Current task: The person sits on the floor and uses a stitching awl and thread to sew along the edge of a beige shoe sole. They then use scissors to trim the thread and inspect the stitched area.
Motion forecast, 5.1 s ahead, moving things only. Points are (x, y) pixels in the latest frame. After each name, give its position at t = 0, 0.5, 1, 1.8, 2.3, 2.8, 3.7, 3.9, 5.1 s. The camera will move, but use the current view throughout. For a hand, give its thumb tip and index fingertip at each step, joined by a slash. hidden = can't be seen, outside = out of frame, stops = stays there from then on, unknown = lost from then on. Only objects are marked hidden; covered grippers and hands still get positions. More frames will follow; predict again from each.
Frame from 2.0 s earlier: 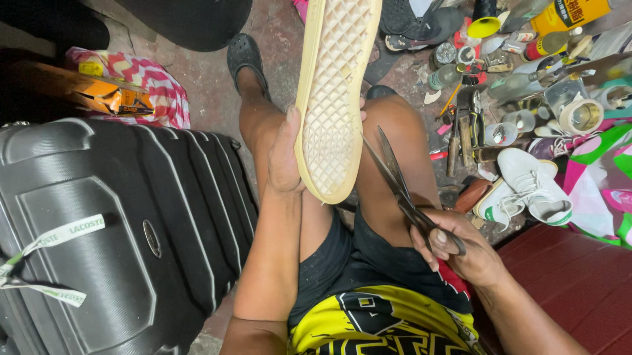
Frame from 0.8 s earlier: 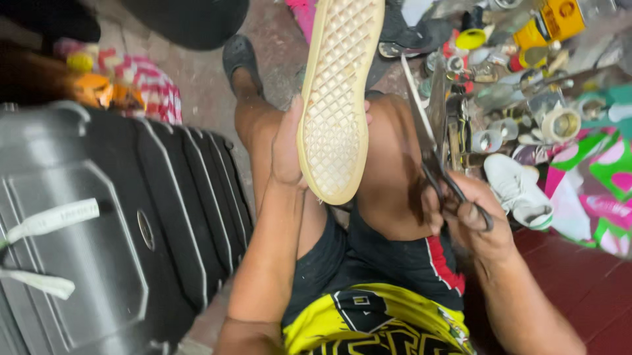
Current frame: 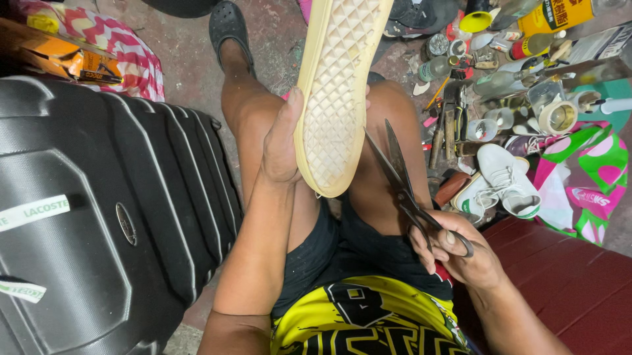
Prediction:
beige rubber shoe sole: (338, 77) (339, 79) (339, 80) (346, 84) (342, 78) (327, 67) (333, 74) (337, 72) (340, 77)
large black metal scissors: (407, 199) (412, 189) (421, 185) (417, 208) (407, 197) (413, 200) (407, 204) (409, 202) (414, 209)
right hand: (451, 234)/(419, 246) (471, 217)/(428, 229) (455, 223)/(432, 227) (468, 239)/(442, 261) (441, 235)/(428, 242) (448, 240)/(428, 243) (442, 236)/(423, 249) (453, 228)/(423, 244) (460, 243)/(430, 252)

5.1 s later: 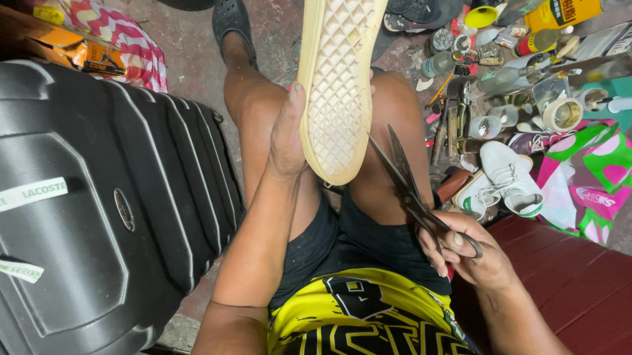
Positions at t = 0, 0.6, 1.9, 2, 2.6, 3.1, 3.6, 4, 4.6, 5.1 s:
beige rubber shoe sole: (339, 65) (334, 59) (334, 67) (330, 66) (323, 67) (332, 69) (318, 67) (325, 67) (335, 76) (326, 74)
large black metal scissors: (413, 201) (408, 191) (415, 199) (414, 195) (421, 204) (418, 203) (403, 190) (424, 194) (419, 206) (403, 195)
left hand: (289, 85)/(344, 57) (288, 66)/(346, 59) (292, 96)/(331, 56) (285, 77)/(340, 58) (280, 86)/(331, 58) (294, 104)/(325, 55) (276, 73)/(331, 55) (284, 88)/(327, 56) (298, 106)/(320, 57) (282, 77)/(337, 58)
right hand: (457, 235)/(428, 245) (445, 227)/(425, 235) (470, 226)/(438, 244) (465, 221)/(435, 238) (464, 244)/(437, 249) (476, 231)/(440, 247) (424, 233)/(422, 231) (462, 235)/(434, 238) (475, 233)/(441, 246) (399, 242)/(428, 229)

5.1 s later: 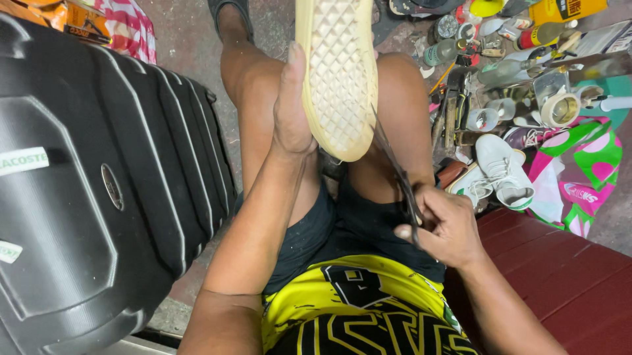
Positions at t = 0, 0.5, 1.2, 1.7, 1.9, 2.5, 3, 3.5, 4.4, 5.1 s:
beige rubber shoe sole: (336, 49) (345, 55) (349, 56) (328, 42) (329, 38) (340, 41) (338, 45) (339, 45) (335, 55) (344, 52)
large black metal scissors: (404, 182) (422, 202) (429, 197) (399, 184) (422, 177) (420, 194) (423, 195) (423, 192) (400, 165) (416, 198)
left hand: (288, 49)/(348, 33) (310, 87)/(327, 32) (310, 89)/(333, 35) (278, 44)/(343, 28) (281, 54)/(340, 18) (308, 104)/(319, 33) (285, 89)/(303, 25) (281, 79)/(311, 26) (285, 53)/(330, 27) (317, 105)/(327, 34)
right hand: (398, 230)/(428, 218) (469, 237)/(436, 245) (493, 219)/(448, 234) (393, 234)/(424, 222) (445, 225)/(425, 217) (472, 229)/(436, 239) (479, 226)/(441, 238) (479, 222)/(440, 235) (394, 215)/(416, 209) (461, 231)/(431, 242)

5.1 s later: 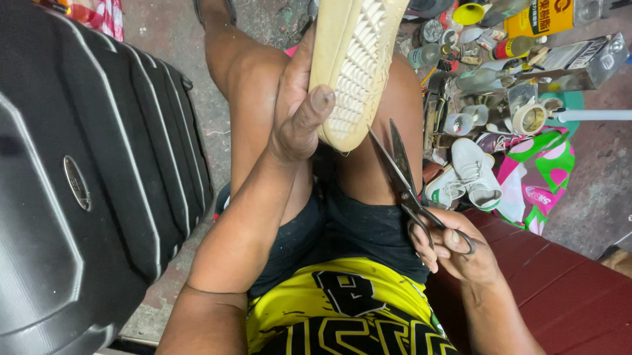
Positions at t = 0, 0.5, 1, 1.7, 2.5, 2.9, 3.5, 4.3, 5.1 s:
beige rubber shoe sole: (355, 44) (352, 50) (341, 49) (358, 51) (332, 37) (347, 39) (383, 26) (473, 32) (381, 27)
large black metal scissors: (409, 199) (411, 193) (387, 175) (410, 202) (390, 184) (426, 186) (429, 201) (437, 196) (404, 176)
left hand: (325, 99)/(335, 23) (315, 89)/(326, 19) (287, 65)/(302, 13) (329, 97)/(343, 19) (294, 57)/(319, 14) (313, 84)/(323, 12) (372, 109)/(368, 34) (385, 118)/(403, 35) (368, 59)/(381, 11)
right hand: (455, 233)/(420, 242) (467, 222)/(428, 238) (375, 220)/(400, 219) (460, 237)/(424, 244) (383, 234)/(411, 230) (472, 238)/(430, 233) (482, 246)/(441, 249) (506, 228)/(449, 247) (393, 224)/(412, 223)

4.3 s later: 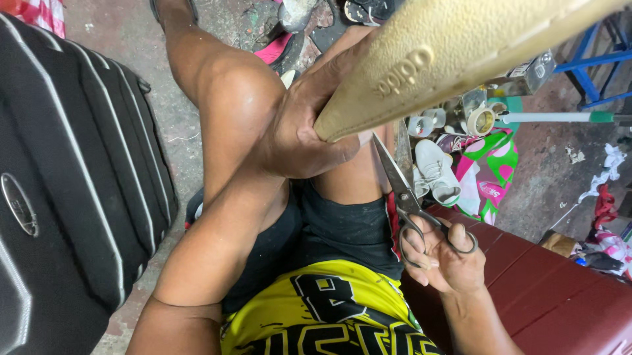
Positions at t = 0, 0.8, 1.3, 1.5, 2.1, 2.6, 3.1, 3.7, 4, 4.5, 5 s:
beige rubber shoe sole: (439, 49) (354, 39) (347, 42) (403, 51) (396, 51) (351, 36) (360, 48) (366, 46) (278, 13) (220, 15) (228, 35)
large black metal scissors: (406, 198) (374, 180) (401, 195) (395, 204) (401, 194) (378, 186) (397, 206) (396, 194) (393, 189) (416, 134) (388, 133)
thin beige thread: hidden hidden hidden hidden hidden hidden hidden hidden hidden (264, 172) (242, 132)
left hand: (360, 127)/(376, 49) (343, 71)/(353, 23) (324, 122)/(340, 41) (346, 157)/(367, 36) (345, 140)/(372, 39) (320, 92)/(338, 35) (330, 149)/(343, 51) (327, 140)/(346, 52) (232, 63)/outside (219, 37)/outside (247, 73)/(244, 9)
right hand: (468, 225)/(418, 245) (366, 227)/(384, 225) (447, 233)/(405, 233) (447, 239)/(406, 248) (464, 209)/(419, 240) (363, 228)/(378, 224) (451, 235)/(406, 241) (455, 209)/(410, 240) (404, 245)/(385, 226) (418, 151)/(403, 159) (367, 145)/(362, 146)

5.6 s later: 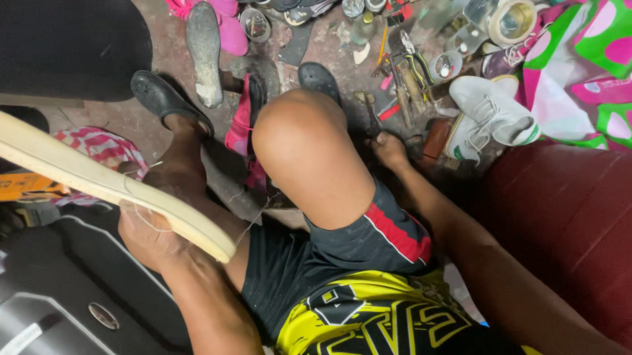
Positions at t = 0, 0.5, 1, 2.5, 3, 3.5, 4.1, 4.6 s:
beige rubber shoe sole: (109, 184) (144, 180) (171, 141) (134, 127) (46, 111) (50, 101) (26, 113) (71, 94)
thin beige thread: (148, 209) (190, 195) hidden (205, 188) (196, 162) (164, 149) (322, 165) hidden
left hand: (128, 194)/(146, 184) (141, 181)/(161, 157) (138, 155)/(172, 123) (105, 141)/(127, 127) outside (11, 124)/(21, 88) outside/(1, 106) (50, 116)/(59, 84)
right hand: (364, 136)/(377, 143) (366, 118)/(372, 120) (238, 179)/(216, 130) (224, 134)/(239, 143) (262, 200)/(277, 204) (219, 194)/(195, 147) (398, 91)/(400, 110) (149, 137)/(118, 113)

